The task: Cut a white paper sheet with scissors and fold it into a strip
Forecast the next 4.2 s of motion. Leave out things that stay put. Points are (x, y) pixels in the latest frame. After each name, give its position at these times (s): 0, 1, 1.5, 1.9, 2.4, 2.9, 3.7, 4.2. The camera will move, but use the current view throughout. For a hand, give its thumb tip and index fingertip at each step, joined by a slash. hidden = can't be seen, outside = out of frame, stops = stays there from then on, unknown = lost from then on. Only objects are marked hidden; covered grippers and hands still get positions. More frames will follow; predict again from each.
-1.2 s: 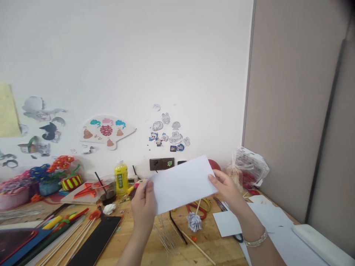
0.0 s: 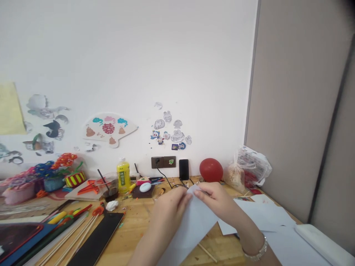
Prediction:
white paper strip: (189, 225) (183, 220) (183, 220) (181, 218) (180, 217) (179, 218) (181, 219) (176, 217)
left hand: (189, 195)/(190, 201) (172, 181)/(174, 186) (172, 183)/(174, 188) (167, 181)/(169, 187) (167, 180)/(168, 185) (168, 181)/(169, 188) (171, 182)/(173, 189) (162, 180)/(164, 184)
right hand: (195, 191)/(205, 204) (199, 179)/(196, 181) (205, 175)/(201, 172) (197, 180)/(199, 167) (193, 186)/(193, 171) (189, 187)/(187, 194) (201, 178)/(201, 191) (185, 189)/(186, 199)

